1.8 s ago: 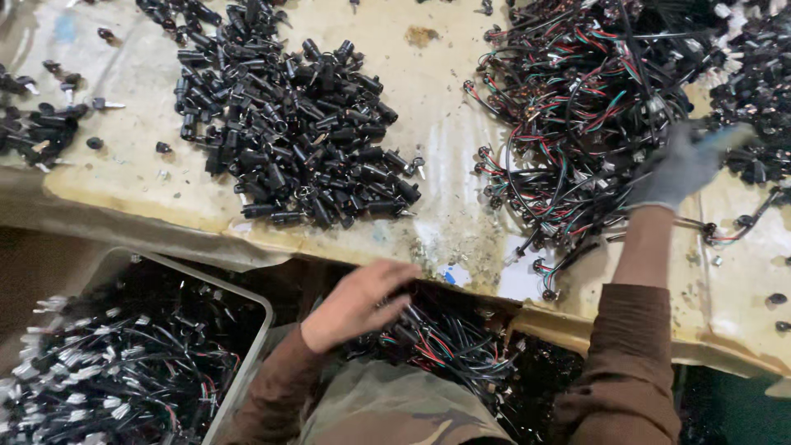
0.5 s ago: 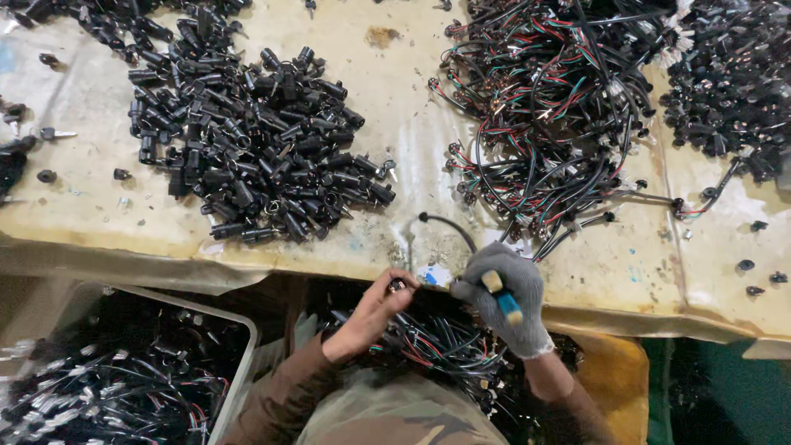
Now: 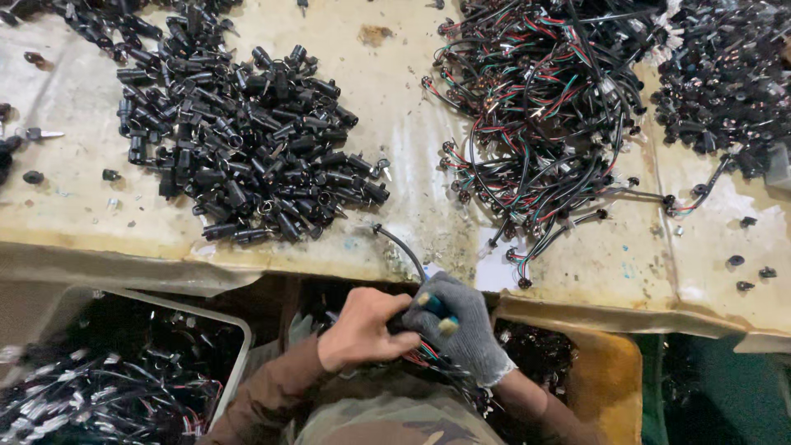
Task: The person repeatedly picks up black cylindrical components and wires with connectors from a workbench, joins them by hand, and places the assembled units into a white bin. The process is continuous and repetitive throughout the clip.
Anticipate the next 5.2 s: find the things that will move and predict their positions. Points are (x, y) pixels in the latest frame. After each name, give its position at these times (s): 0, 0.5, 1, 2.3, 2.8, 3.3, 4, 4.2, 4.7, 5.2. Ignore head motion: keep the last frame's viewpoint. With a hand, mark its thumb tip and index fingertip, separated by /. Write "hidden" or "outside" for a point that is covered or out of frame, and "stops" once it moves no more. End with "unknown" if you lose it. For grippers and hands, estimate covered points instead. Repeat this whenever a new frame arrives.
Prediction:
blue-handled pliers: (436, 313) (511, 328) (444, 164) (421, 250) (436, 314) (447, 322) (505, 319) (493, 269) (451, 182) (403, 249)
black lock cylinder: (398, 323) (425, 365) hidden hidden hidden hidden hidden hidden hidden hidden
black wire with connector: (410, 257) (421, 288) hidden hidden hidden hidden hidden hidden hidden hidden
black lock cylinder: hidden hidden hidden (398, 258) (400, 326) (413, 339) (423, 361) (407, 348) hidden hidden
black wire with connector: hidden hidden hidden (430, 199) (387, 261) (394, 269) (407, 286) (405, 284) hidden hidden
black lock cylinder: (361, 164) (361, 164) (361, 164) (361, 164) (361, 164) (361, 164) (361, 164) (361, 164) (361, 164) (365, 183)
left hand: (416, 337)/(412, 317) (442, 378)/(443, 358) (381, 388)/(408, 352) (384, 234)/(407, 242) (418, 346)/(424, 322) (427, 352)/(417, 335) (442, 373)/(440, 354) (415, 373)/(418, 351) (390, 281)/(401, 243) (378, 195)/(374, 165)
right hand: (409, 319)/(421, 308) (503, 321)/(476, 341) (444, 168)/(456, 163) (415, 255)/(421, 239) (418, 331)/(420, 310) (424, 347)/(426, 323) (496, 319)/(471, 338) (478, 284)/(466, 293) (446, 177)/(456, 168) (399, 266)/(403, 244)

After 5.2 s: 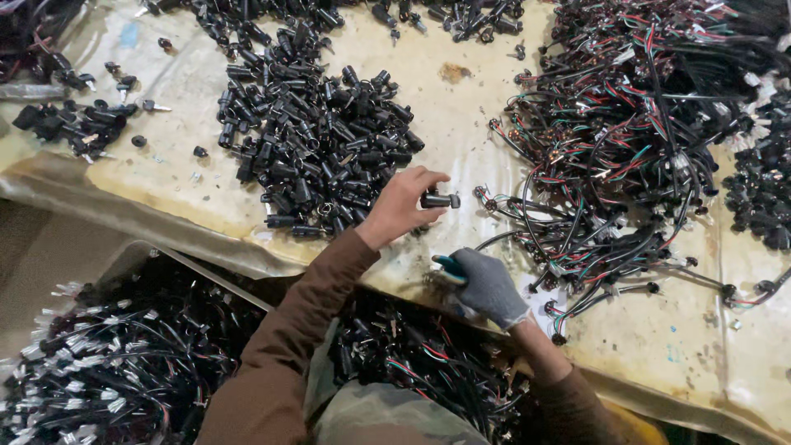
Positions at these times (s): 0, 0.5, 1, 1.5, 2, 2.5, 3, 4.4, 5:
blue-handled pliers: (450, 269) (461, 270) (521, 350) (539, 346) (545, 354) (512, 240) (517, 242) (470, 264) (480, 329)
black lock cylinder: (435, 200) (445, 292) (450, 335) (445, 342) (458, 367) hidden hidden hidden hidden
black wire with connector: (497, 240) (503, 240) (506, 245) (463, 274) (481, 288) (446, 358) hidden hidden hidden
black lock cylinder: hidden hidden hidden hidden hidden hidden (395, 182) (427, 312) (439, 327)
black wire with connector: hidden hidden hidden hidden hidden hidden hidden (499, 218) (449, 272)
left hand: (437, 213)/(440, 184) (434, 273)/(459, 285) (457, 361)/(468, 334) (457, 358)/(448, 345) (470, 388)/(467, 369) (403, 394)/(438, 371) (386, 185)/(397, 170) (440, 321)/(449, 312) (449, 358)/(445, 334)
right hand: (443, 285)/(451, 264) (451, 284)/(462, 270) (477, 350)/(485, 327) (516, 352)/(505, 339) (526, 361)/(504, 361) (525, 247)/(526, 239) (527, 252)/(529, 236) (464, 263)/(478, 259) (446, 331)/(458, 321)

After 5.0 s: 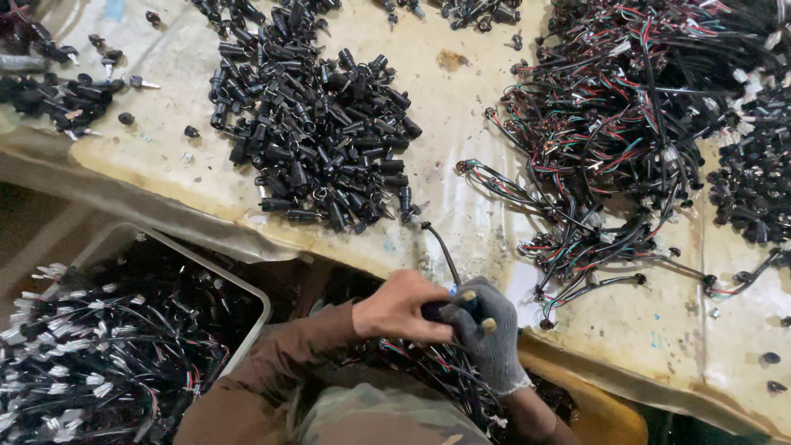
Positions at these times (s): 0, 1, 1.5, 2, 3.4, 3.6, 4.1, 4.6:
blue-handled pliers: (477, 310) (521, 215) (450, 252) (445, 260) (548, 337) (553, 359) (523, 247) (526, 217)
black lock cylinder: (435, 310) (386, 370) hidden hidden hidden hidden hidden hidden
black wire with connector: (446, 256) (434, 397) hidden hidden hidden hidden hidden hidden
black lock cylinder: (405, 200) (405, 200) (405, 200) (426, 227) (454, 373) (451, 367) (307, 236) (422, 304)
black wire with connector: hidden hidden (505, 217) (505, 221) (496, 296) (489, 299) (382, 214) (482, 320)
left hand: (446, 340)/(441, 317) (397, 394)/(422, 377) (409, 242)/(410, 228) (440, 244)/(427, 217) (460, 391)/(466, 364) (467, 378)/(469, 358) (341, 237)/(347, 214) (423, 323)/(446, 320)
right hand: (443, 313)/(455, 303) (491, 212)/(498, 219) (443, 242)/(448, 233) (447, 273)/(447, 252) (569, 347)/(526, 352) (534, 356)/(505, 361) (516, 240)/(529, 230) (507, 228)/(517, 226)

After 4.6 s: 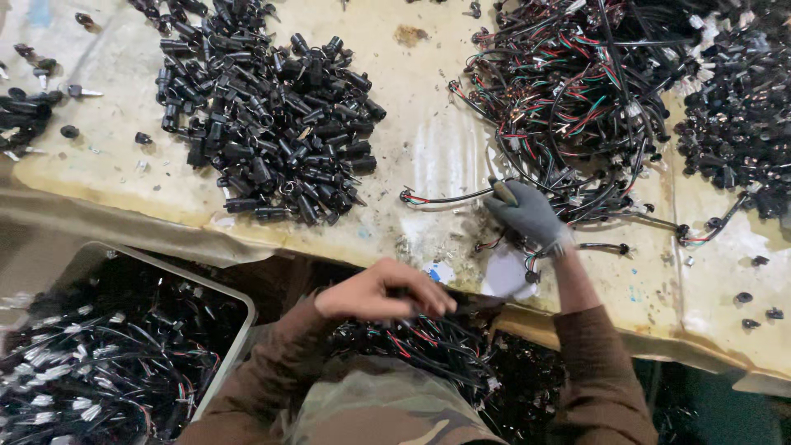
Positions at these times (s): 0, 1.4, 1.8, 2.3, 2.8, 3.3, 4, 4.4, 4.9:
blue-handled pliers: (502, 193) (464, 239) (468, 312) (542, 306) (545, 263) (588, 220) (437, 246) (522, 265) (470, 298)
black lock cylinder: hidden (402, 239) (431, 314) (450, 343) (409, 341) hidden hidden hidden hidden
black wire with connector: (451, 198) (493, 203) (409, 229) (436, 290) (448, 318) hidden hidden hidden hidden
black lock cylinder: hidden hidden hidden hidden hidden hidden (403, 196) (427, 243) (423, 296)
black wire with connector: hidden hidden hidden hidden hidden hidden (468, 189) (487, 203) (419, 246)
left hand: (406, 313)/(428, 307) (408, 231)/(419, 240) (446, 330)/(445, 310) (457, 357)/(462, 327) (423, 361)/(439, 351) (404, 239)/(412, 222) (399, 189)/(409, 184) (434, 261)/(442, 253) (435, 321)/(438, 300)
right hand: (484, 205)/(494, 202) (446, 245)/(459, 231) (445, 318)/(449, 296) (568, 326)/(518, 329) (506, 259)/(512, 256) (533, 211)/(531, 211) (438, 257)/(441, 241) (467, 258)/(485, 250) (445, 295)/(449, 289)

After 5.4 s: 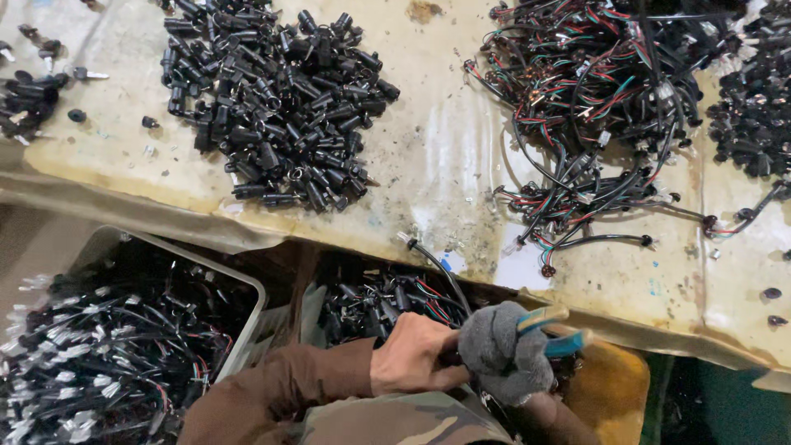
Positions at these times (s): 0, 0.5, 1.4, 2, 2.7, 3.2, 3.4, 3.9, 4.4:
blue-handled pliers: (550, 333) (509, 193) (448, 240) (453, 234) (466, 283) (559, 327) (550, 344) (516, 206) (457, 227)
black lock cylinder: (451, 355) (407, 326) hidden hidden hidden hidden hidden hidden hidden
black wire with connector: (445, 274) (450, 365) hidden hidden hidden hidden hidden hidden hidden
black lock cylinder: hidden hidden (409, 210) (430, 265) (424, 289) (455, 356) (450, 342) hidden hidden
black wire with connector: hidden hidden (504, 182) (506, 184) (422, 243) (475, 281) (479, 281) (447, 337) hidden
left hand: (464, 375)/(476, 350) (379, 378)/(412, 350) (398, 215)/(409, 179) (436, 277)/(444, 274) (436, 314)/(433, 291) (464, 376)/(474, 346) (468, 363)/(475, 337) (405, 359)/(439, 336) (377, 146)/(358, 135)
right hand: (544, 341)/(508, 350) (509, 201)/(518, 187) (451, 249)/(448, 230) (442, 251)/(461, 229) (434, 290)/(444, 279) (559, 345)/(520, 349) (520, 345)/(501, 348) (525, 214)/(525, 198) (461, 232)/(463, 224)

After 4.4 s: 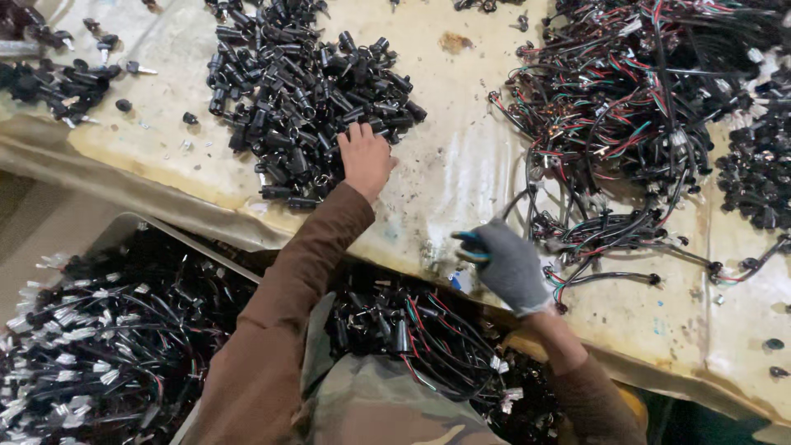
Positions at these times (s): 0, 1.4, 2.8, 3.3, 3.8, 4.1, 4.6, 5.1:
blue-handled pliers: (470, 246) (482, 300) (555, 341) (546, 344) (567, 161) (631, 149) (503, 232) (463, 248)
black lock cylinder: (374, 146) (437, 298) (453, 378) (448, 368) (425, 340) (399, 341) stops
black wire with connector: (515, 201) (464, 236) (457, 292) (455, 288) (465, 364) hidden hidden hidden
black lock cylinder: hidden hidden hidden hidden hidden hidden (397, 149) (447, 280)
black wire with connector: hidden hidden hidden hidden hidden hidden (527, 177) (519, 198)
left hand: (398, 162)/(381, 150) (448, 322)/(449, 299) (459, 400)/(468, 374) (466, 379)/(468, 358) (410, 370)/(448, 344) (418, 275)/(431, 246) (402, 159)/(395, 143) (436, 276)/(452, 279)
right hand: (473, 252)/(476, 244) (449, 303)/(458, 291) (593, 347)/(534, 362) (538, 334)/(507, 350) (555, 159)/(583, 176) (618, 144)/(621, 153) (502, 236)/(512, 225) (464, 261)/(469, 238)

